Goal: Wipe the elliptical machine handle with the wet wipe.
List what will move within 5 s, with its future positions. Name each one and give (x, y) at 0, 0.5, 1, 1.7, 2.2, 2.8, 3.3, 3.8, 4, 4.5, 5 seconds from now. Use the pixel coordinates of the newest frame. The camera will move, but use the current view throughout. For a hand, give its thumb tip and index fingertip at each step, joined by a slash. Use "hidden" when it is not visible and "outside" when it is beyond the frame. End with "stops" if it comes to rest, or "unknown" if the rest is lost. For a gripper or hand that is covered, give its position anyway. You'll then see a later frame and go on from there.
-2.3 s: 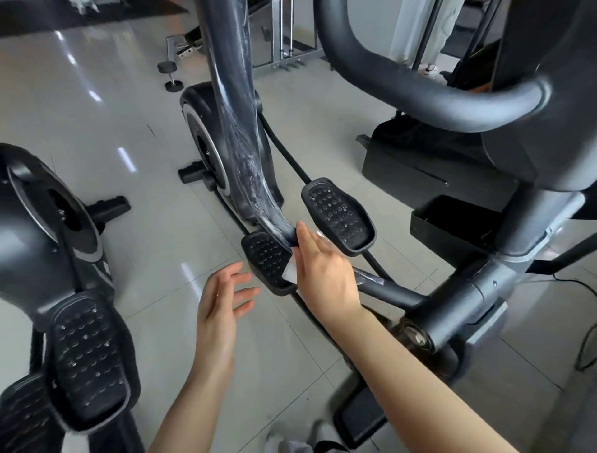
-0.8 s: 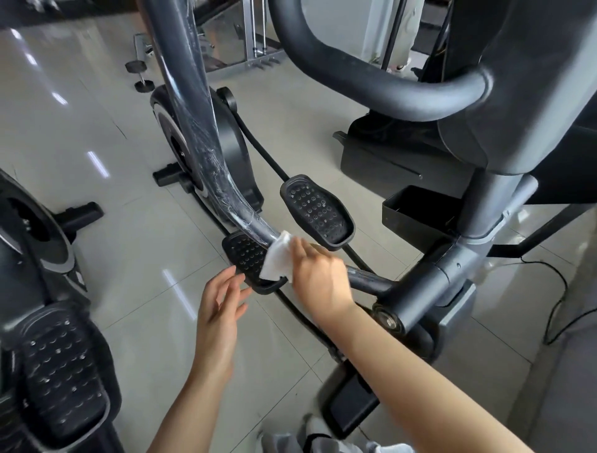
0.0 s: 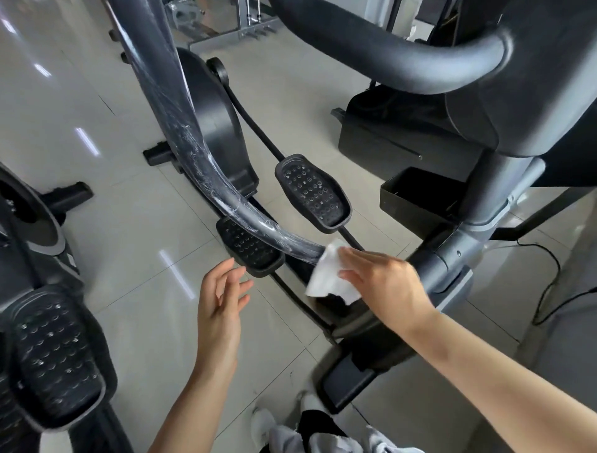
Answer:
white wet wipe: (329, 274) (292, 255) (211, 206) (192, 187) (200, 292) (132, 221) (187, 143) (252, 102) (250, 95) outside (183, 75)
left hand: (231, 272)/(236, 261) (194, 279)/(199, 267) (165, 283)/(174, 268) (142, 280)/(156, 265) (205, 303)/(190, 269) (121, 203)/(120, 211) (180, 130)/(177, 132) (245, 93)/(248, 96) (256, 94)/(251, 92) outside outside
right hand: (341, 275)/(344, 258) (297, 247)/(299, 248) (227, 178)/(227, 170) (198, 170)/(210, 163) (208, 278)/(221, 294) (148, 236)/(143, 227) (186, 153)/(189, 165) (244, 105)/(249, 109) (239, 93)/(243, 91) outside (140, 89)/(181, 83)

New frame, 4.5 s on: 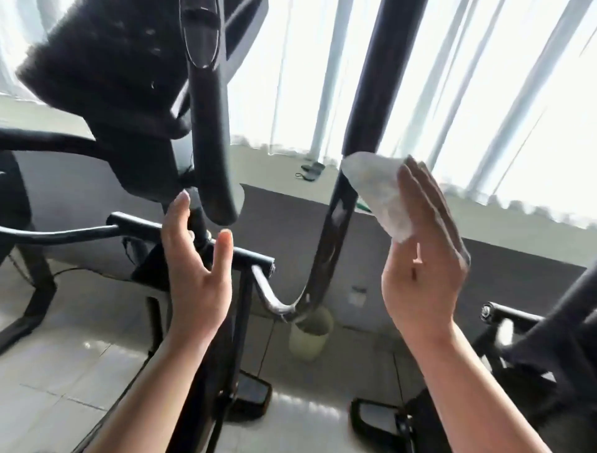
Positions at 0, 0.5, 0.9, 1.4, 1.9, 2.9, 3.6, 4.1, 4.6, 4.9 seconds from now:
white wet wipe: (381, 190) (316, 249) (298, 302) (295, 303) (304, 291) (286, 310) (282, 311) (264, 300) (265, 305) (250, 275)
left hand: (224, 230)/(188, 192) (228, 211)/(215, 184) (229, 210)/(217, 182) (231, 207)/(221, 182) (233, 209)/(219, 183) (217, 245)/(227, 209) (221, 263)/(212, 214) (195, 329)/(191, 292) (175, 310)/(167, 277) (177, 315)/(162, 279)
right hand: (406, 214)/(395, 176) (338, 261)/(318, 251) (322, 309)/(307, 300) (322, 307)/(304, 301) (332, 295)/(309, 286) (308, 342)/(300, 321) (300, 340)/(294, 317) (266, 316)/(269, 295) (266, 325)/(270, 307) (247, 289)/(252, 274)

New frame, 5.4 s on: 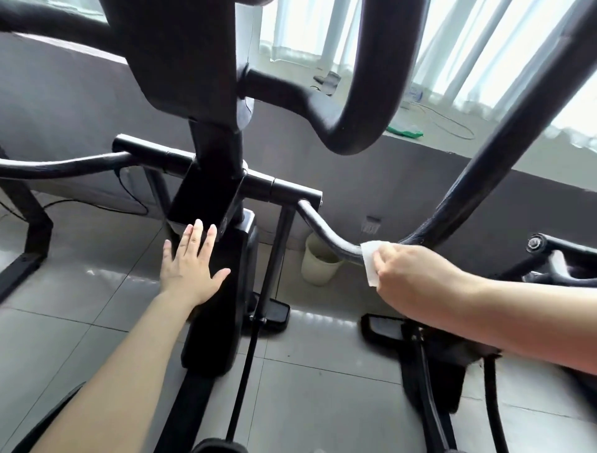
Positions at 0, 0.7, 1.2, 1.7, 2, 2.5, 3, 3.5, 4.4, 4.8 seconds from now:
white wet wipe: (371, 262) (409, 256) (449, 238) (396, 268) (476, 311) (365, 250) (495, 246) (542, 254) (440, 246) (357, 253)
left hand: (229, 264)/(207, 222) (332, 309)/(317, 266) (345, 329)/(331, 282) (363, 326)/(346, 274) (385, 327)/(367, 282) (371, 288)/(350, 256) (400, 269)/(382, 241) (401, 288)/(384, 256) (355, 326)/(341, 286) (291, 357)/(283, 323)
right hand: (389, 270)/(372, 272) (419, 258)/(414, 260) (486, 232)/(463, 238) (393, 293)/(387, 280) (498, 316)/(446, 292) (365, 251)/(349, 250) (451, 247)/(434, 240) (478, 254)/(459, 252) (450, 245)/(422, 229) (348, 272)/(342, 244)

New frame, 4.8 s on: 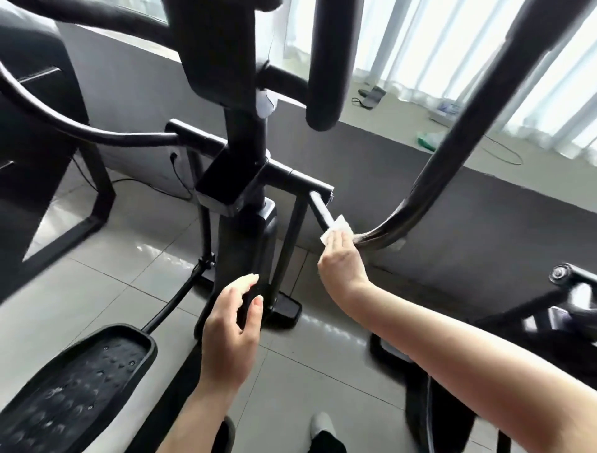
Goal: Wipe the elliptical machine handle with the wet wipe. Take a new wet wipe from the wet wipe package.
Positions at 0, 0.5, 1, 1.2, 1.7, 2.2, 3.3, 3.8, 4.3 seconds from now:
white wet wipe: (337, 230) (406, 319) (423, 286) (410, 259) (394, 196) (395, 144) (410, 106) (424, 107) hidden
white wet wipe: hidden hidden (443, 139) (443, 139) (443, 139) (443, 139) (435, 138) (462, 114) (435, 97)
left hand: (257, 298)/(258, 274) (371, 329)/(370, 314) (396, 297)/(396, 287) (387, 271)/(388, 261) (381, 215)/(377, 201) (384, 164)/(375, 156) (408, 129)/(409, 123) (463, 119)/(463, 108) (430, 90)/(428, 100)
right hand: (332, 251)/(334, 228) (412, 334)/(392, 320) (408, 298)/(411, 295) (391, 273)/(399, 264) (373, 201)/(370, 206) (390, 160)/(387, 154) (433, 137)/(431, 141) (462, 113)/(462, 111) (431, 99)/(423, 92)

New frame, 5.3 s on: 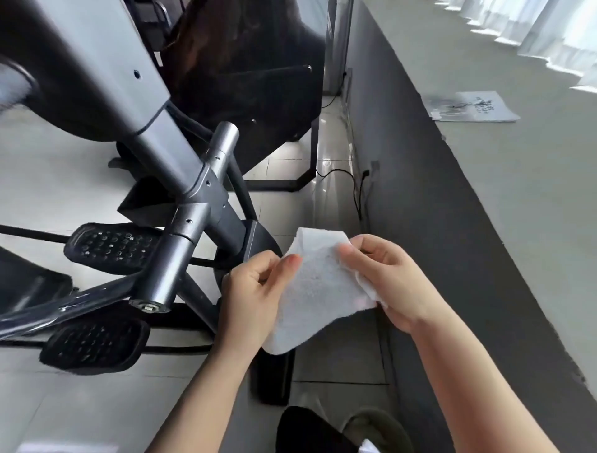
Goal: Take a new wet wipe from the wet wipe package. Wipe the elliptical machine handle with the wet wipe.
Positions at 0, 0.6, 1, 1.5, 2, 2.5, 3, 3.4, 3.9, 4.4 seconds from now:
white wet wipe: (315, 288) (321, 180) (325, 117) (295, 58) (252, 72) (225, 60) (214, 78) (198, 89) (194, 73) (200, 44)
left hand: (295, 256)/(274, 285) (283, 155)/(288, 149) (312, 114)/(317, 102) (283, 77)/(256, 22) (216, 69)/(235, 71) (223, 55)/(215, 42) (191, 69)/(189, 73) (176, 66)/(161, 71) (198, 52)/(182, 59) (190, 31)/(172, 25)
right hand: (336, 243)/(346, 270) (326, 154)/(327, 174) (332, 110)/(327, 95) (301, 60)/(293, 26) (265, 59)/(252, 49) (232, 56)/(209, 30) (203, 53)/(213, 62) (207, 65)/(226, 57) (189, 33)/(192, 50) (190, 18)/(207, 14)

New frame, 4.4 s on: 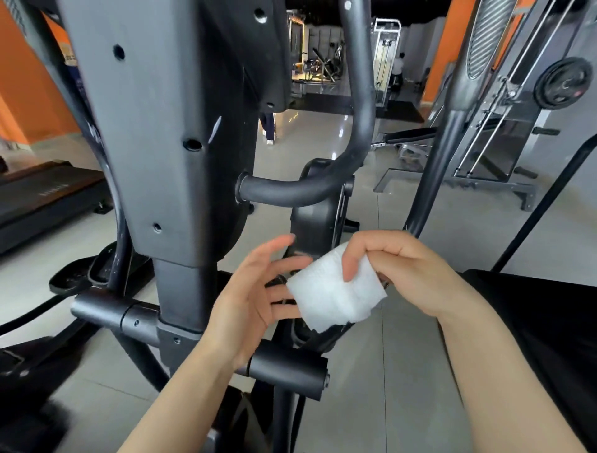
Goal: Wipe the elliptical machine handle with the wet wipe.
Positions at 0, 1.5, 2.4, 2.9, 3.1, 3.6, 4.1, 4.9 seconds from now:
white wet wipe: (336, 290) (357, 52) (346, 148) (244, 191) (244, 201) (249, 171) (333, 184) (383, 133)
left hand: (277, 262)/(298, 240) (253, 126)/(244, 79) (225, 157)/(222, 116) (199, 169)/(192, 127) (196, 167)/(188, 125) (194, 171)/(193, 128) (199, 178)/(196, 134) (312, 140)/(314, 103)
right hand: (359, 260)/(347, 280) (355, 100)/(342, 88) (344, 147)/(330, 149) (252, 167)/(244, 155) (266, 192)/(248, 181) (270, 187)/(253, 179) (366, 189)/(336, 184) (384, 138)/(370, 117)

